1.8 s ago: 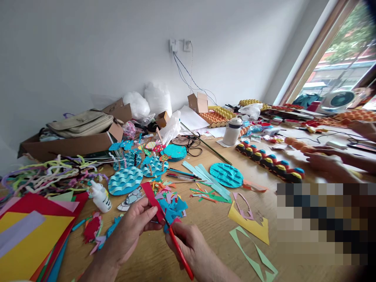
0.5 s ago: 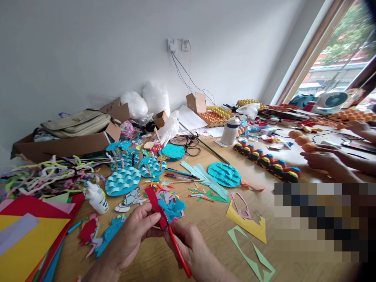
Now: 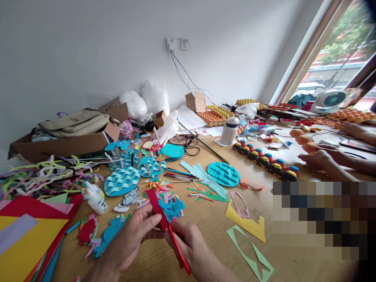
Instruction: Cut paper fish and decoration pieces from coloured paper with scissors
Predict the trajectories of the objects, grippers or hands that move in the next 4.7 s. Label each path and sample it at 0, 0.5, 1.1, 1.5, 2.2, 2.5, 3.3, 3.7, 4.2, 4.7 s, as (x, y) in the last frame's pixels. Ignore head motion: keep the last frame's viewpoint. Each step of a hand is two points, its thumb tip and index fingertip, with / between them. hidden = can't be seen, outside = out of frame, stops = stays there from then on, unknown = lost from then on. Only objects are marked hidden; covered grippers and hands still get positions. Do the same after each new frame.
red-handled scissors: (175, 241) (179, 234) (179, 230) (182, 225) (179, 247) (179, 248) (179, 248) (180, 249) (180, 246) (180, 245)
red paper strip: (157, 208) (156, 207) (159, 217) (160, 216) (158, 215) (160, 217) (161, 218) (163, 219) (165, 220) (167, 225)
left hand: (163, 213)/(172, 206) (160, 206)/(164, 205) (165, 216)/(165, 221) (162, 212)/(161, 216) (160, 208)/(168, 204) (162, 209)/(171, 206) (163, 209)/(171, 205) (161, 208)/(169, 206) (163, 210)/(171, 206) (166, 212)/(175, 210)
right hand: (163, 230)/(173, 247) (166, 227)/(173, 235) (165, 237)/(172, 230) (167, 227)/(174, 227) (165, 232)/(167, 249) (166, 233)/(167, 248) (164, 230)/(169, 249) (165, 226)/(170, 247) stops

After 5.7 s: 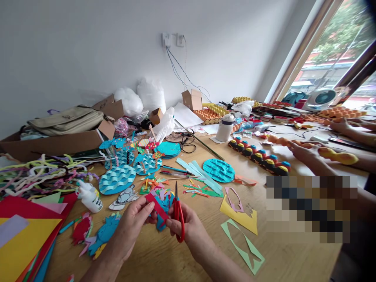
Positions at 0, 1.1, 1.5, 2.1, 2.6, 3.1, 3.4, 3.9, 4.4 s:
red-handled scissors: (179, 214) (172, 223) (171, 224) (162, 255) stops
red paper strip: (157, 208) (149, 217) (146, 218) (123, 213) (129, 215) (131, 215) (130, 215) (128, 217) (132, 220)
left hand: (157, 202)/(159, 206) (158, 222)/(158, 226) (159, 231)/(159, 232) (139, 222)/(140, 223) (143, 226)/(146, 227) (144, 228)/(150, 222) (144, 228)/(149, 221) (137, 221)/(140, 221) (141, 225)/(145, 224)
right hand: (166, 220)/(171, 215) (157, 234)/(165, 223) (156, 234)/(164, 226) (154, 247)/(165, 258) (153, 249)/(164, 261) stops

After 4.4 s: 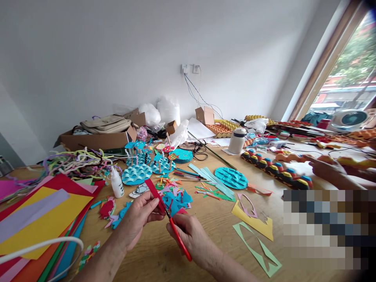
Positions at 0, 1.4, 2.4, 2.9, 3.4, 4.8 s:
red paper strip: (155, 195) (157, 198) (160, 202) (161, 202) (160, 204) (164, 210)
left hand: (162, 199)/(164, 201) (162, 199)/(162, 201) (166, 204)/(169, 204) (163, 201)/(166, 202) (163, 201)/(162, 205) (167, 207)/(165, 213)
right hand: (168, 223)/(178, 237) (167, 222)/(179, 237) (167, 222)/(176, 237) (167, 221)/(179, 237) (167, 223)/(178, 238) (167, 220)/(169, 238)

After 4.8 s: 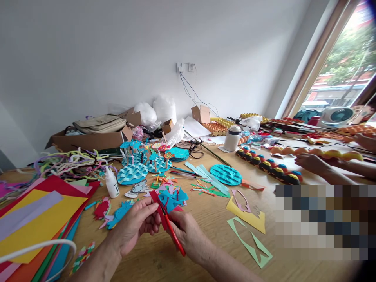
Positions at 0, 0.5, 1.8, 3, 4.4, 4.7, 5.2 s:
red-handled scissors: (172, 230) (171, 228) (174, 230) (169, 244) (171, 236) (168, 240) (168, 240)
red paper strip: (159, 208) (159, 208) (163, 213) (138, 236) (138, 199) (136, 197) (139, 201)
left hand: (161, 204)/(160, 211) (157, 199)/(155, 203) (162, 202)/(162, 207) (137, 221)/(134, 220) (148, 207)/(149, 210) (146, 203)/(146, 206) (150, 206)/(150, 209)
right hand: (161, 218)/(164, 235) (162, 219)/(168, 234) (163, 215)/(166, 233) (161, 225)/(161, 260) (160, 228)/(167, 239) (156, 233)/(166, 248) (156, 233)/(166, 248)

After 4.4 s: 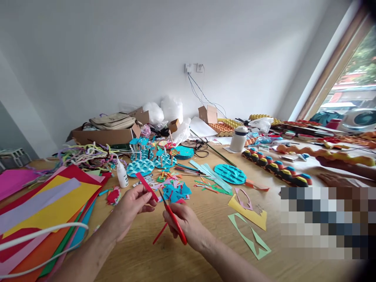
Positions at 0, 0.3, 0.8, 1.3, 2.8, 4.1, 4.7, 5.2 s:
red paper strip: (147, 186) (144, 184) (148, 188) (148, 188) (149, 191) stops
right hand: (165, 213)/(171, 223) (161, 217)/(169, 230) stops

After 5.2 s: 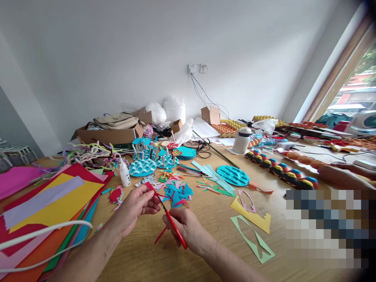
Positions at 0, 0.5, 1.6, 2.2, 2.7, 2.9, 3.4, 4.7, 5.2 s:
red paper strip: (153, 192) (156, 195) (155, 196) (155, 197) (156, 197) (156, 197) (158, 198) (158, 199) (160, 200)
left hand: (158, 191)/(156, 196) (160, 193)/(159, 200) (158, 193)/(157, 199) (157, 193)/(155, 197) (158, 194)/(155, 199) (158, 195)/(156, 199) (161, 196)/(159, 198) (162, 196)/(160, 200) (163, 199)/(162, 202)

